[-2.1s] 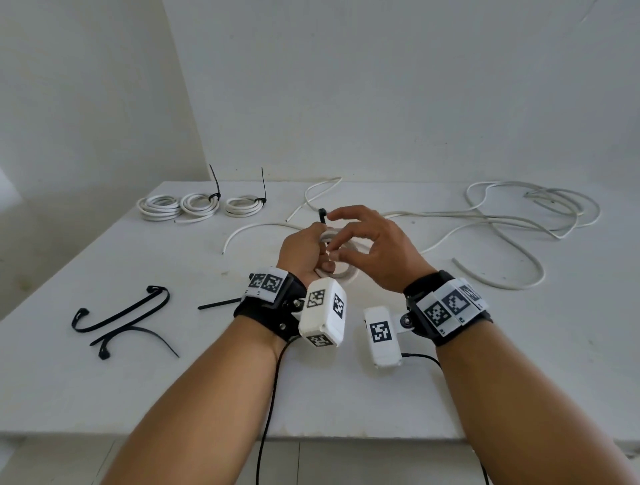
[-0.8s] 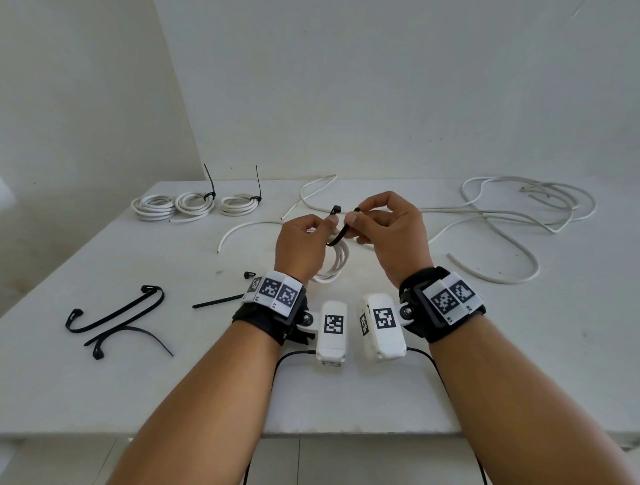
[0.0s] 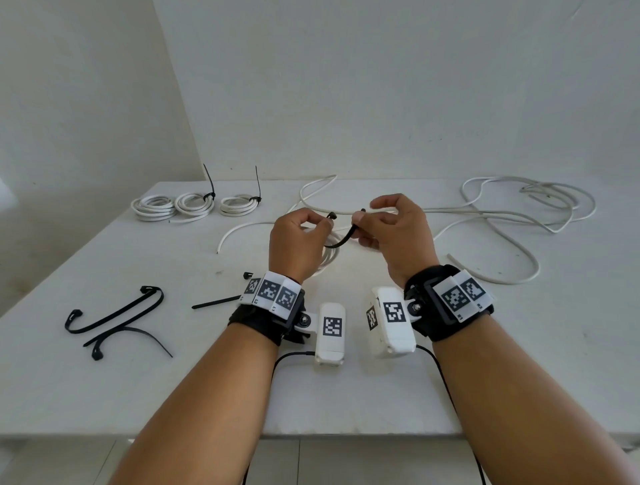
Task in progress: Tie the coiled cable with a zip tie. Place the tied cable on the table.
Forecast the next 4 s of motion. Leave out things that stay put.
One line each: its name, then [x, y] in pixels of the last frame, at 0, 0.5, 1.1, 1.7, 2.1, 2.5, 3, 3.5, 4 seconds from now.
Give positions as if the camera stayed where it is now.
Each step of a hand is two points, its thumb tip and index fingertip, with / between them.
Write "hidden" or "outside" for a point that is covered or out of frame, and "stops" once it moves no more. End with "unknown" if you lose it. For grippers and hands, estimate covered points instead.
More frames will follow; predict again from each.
coiled white cable: [330, 254] [334, 254] [336, 255] [348, 262] [360, 273] [361, 270] [322, 232] [156, 216] [139, 221]
black zip tie: [344, 239] [346, 252] [349, 253] [358, 239] [377, 229] [374, 224] [311, 196] [169, 192] hidden
left hand: [327, 221]/[329, 228] [333, 224]/[332, 234] [338, 229]/[337, 237] [356, 231]/[358, 241] [372, 247]/[372, 243] [373, 246]/[363, 246] [316, 209]/[323, 208] [169, 218]/[175, 206] [142, 228]/[140, 221]
right hand: [357, 214]/[367, 209] [345, 226]/[343, 224] [348, 229]/[361, 228] [372, 215]/[367, 219] [387, 212]/[382, 217] [370, 218]/[364, 230] [355, 224]/[343, 236] [300, 288]/[345, 258] [302, 287]/[348, 243]

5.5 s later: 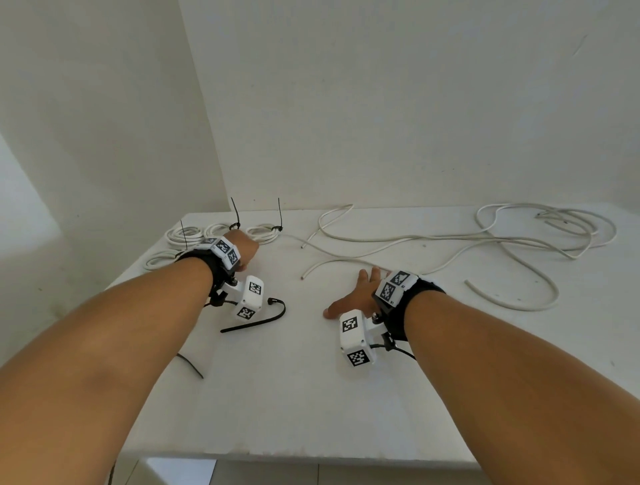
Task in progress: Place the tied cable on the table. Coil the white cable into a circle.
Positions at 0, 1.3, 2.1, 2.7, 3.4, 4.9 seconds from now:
long white cable: [312, 246] [358, 241] [375, 275] [388, 257] [341, 267] [350, 257]
left hand: [252, 246]/[252, 252] [302, 205]/[308, 212] [363, 250]/[362, 274] [379, 238]/[361, 270] [296, 209]/[311, 227] [309, 207]/[324, 223]
right hand: [323, 315]/[366, 273] [368, 247]/[361, 257] [368, 275]/[365, 281] [395, 236]/[393, 240] [359, 279]/[350, 284] [369, 269]/[362, 275]

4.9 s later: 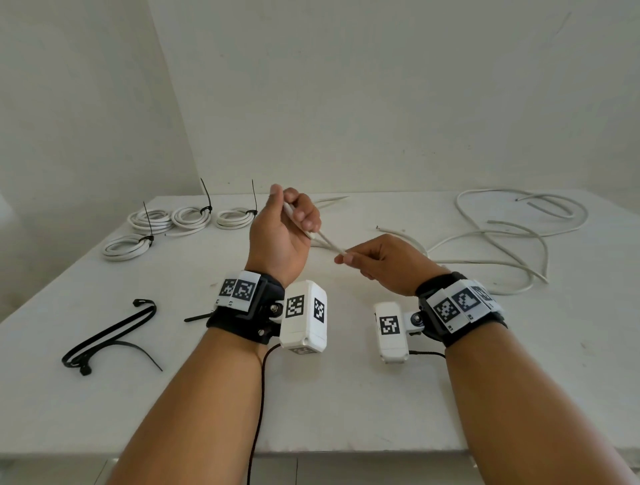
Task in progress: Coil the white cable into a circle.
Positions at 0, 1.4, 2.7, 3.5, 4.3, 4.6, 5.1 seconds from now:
long white cable: [318, 237] [351, 239] [320, 249] [349, 254] [341, 252] [339, 249] [335, 248]
left hand: [278, 185]/[293, 202] [339, 216]/[328, 249] [321, 208]/[318, 244] [358, 220]/[350, 263] [334, 209]/[326, 250] [335, 198]/[326, 245] [324, 201]/[329, 233]
right hand: [343, 253]/[336, 260] [374, 218]/[366, 213] [332, 269]/[325, 285] [353, 230]/[367, 237] [351, 227]/[338, 215] [350, 223]/[338, 214] [347, 221]/[337, 213]

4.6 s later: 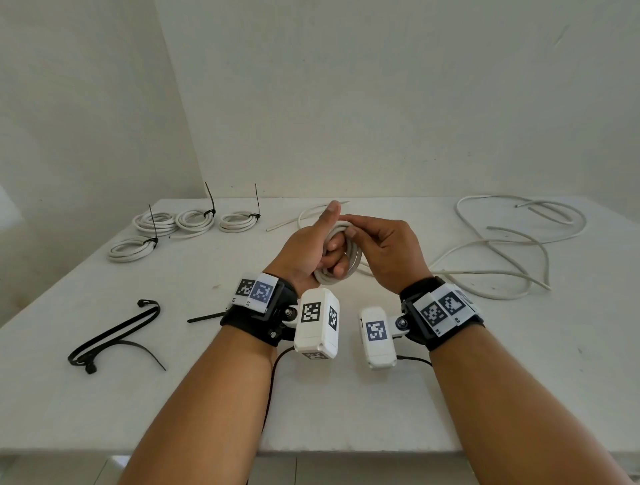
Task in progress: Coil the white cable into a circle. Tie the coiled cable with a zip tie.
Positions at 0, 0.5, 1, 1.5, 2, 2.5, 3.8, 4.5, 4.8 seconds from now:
long white cable: [340, 253] [337, 252] [307, 250] [170, 268] [227, 257] [344, 257] [337, 261] [347, 275] [348, 274]
black zip tie: [206, 317] [206, 317] [206, 317] [219, 313] [292, 268] [369, 222] [321, 226] [355, 233] [357, 233]
left hand: [337, 203]/[328, 249] [326, 206]/[331, 237] [300, 208]/[291, 224] [148, 243]/[137, 260] [197, 229]/[206, 236] [332, 221]/[331, 235] [325, 235]/[326, 241] [350, 236]/[343, 253] [351, 232]/[354, 237]
right hand: [352, 227]/[340, 219] [349, 226]/[339, 217] [312, 217]/[301, 214] [222, 312]/[225, 303] [295, 267]/[301, 278] [368, 236]/[369, 232] [321, 268]/[319, 249] [360, 221]/[365, 224] [360, 222]/[367, 225]

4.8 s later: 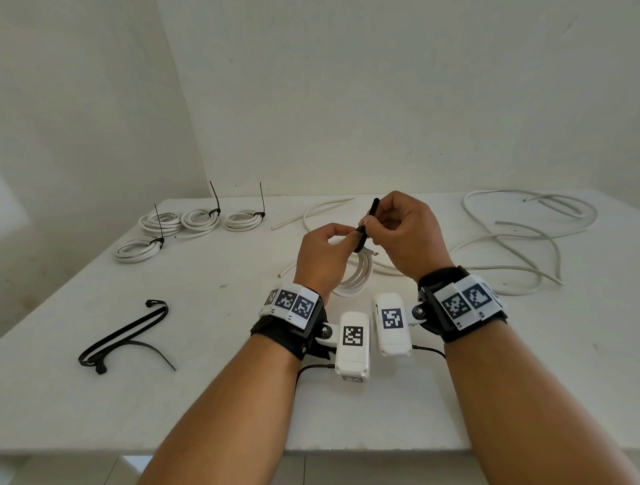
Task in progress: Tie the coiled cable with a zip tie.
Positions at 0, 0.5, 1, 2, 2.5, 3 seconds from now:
long white cable: [355, 271] [346, 263] [340, 263] [362, 277] [372, 272] [375, 267]
black zip tie: [364, 230] [361, 225] [347, 249] [362, 245] [368, 238] [373, 235]
left hand: [357, 229]/[361, 234] [342, 226]/[345, 231] [336, 227]/[337, 233] [356, 239]/[354, 245] [362, 234]/[358, 247] [361, 225]/[355, 249]
right hand: [367, 219]/[374, 222] [380, 203]/[389, 194] [355, 225]/[349, 230] [365, 219]/[362, 239] [382, 223]/[382, 232] [377, 221]/[389, 244]

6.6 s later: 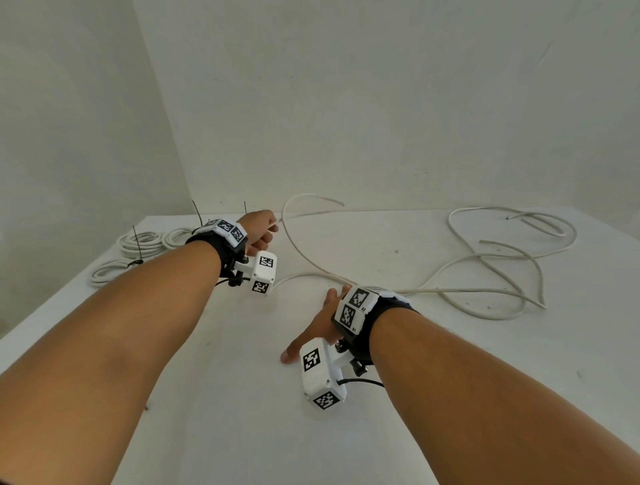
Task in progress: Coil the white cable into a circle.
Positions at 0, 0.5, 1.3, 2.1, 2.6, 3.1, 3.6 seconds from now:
long white cable: [286, 215] [279, 175] [330, 199] [311, 241] [284, 266] [284, 278] [324, 275]
left hand: [272, 225]/[274, 232] [267, 212]/[279, 215] [254, 245]/[270, 254] [280, 223]/[266, 267] [222, 164]/[260, 177] [242, 198]/[263, 194] [298, 251]/[289, 268]
right hand: [301, 353]/[325, 333] [305, 219]/[316, 215] [407, 217]/[397, 224] [311, 246]/[318, 277] [308, 270]/[306, 279] [309, 294]/[307, 305] [350, 263]/[348, 269]

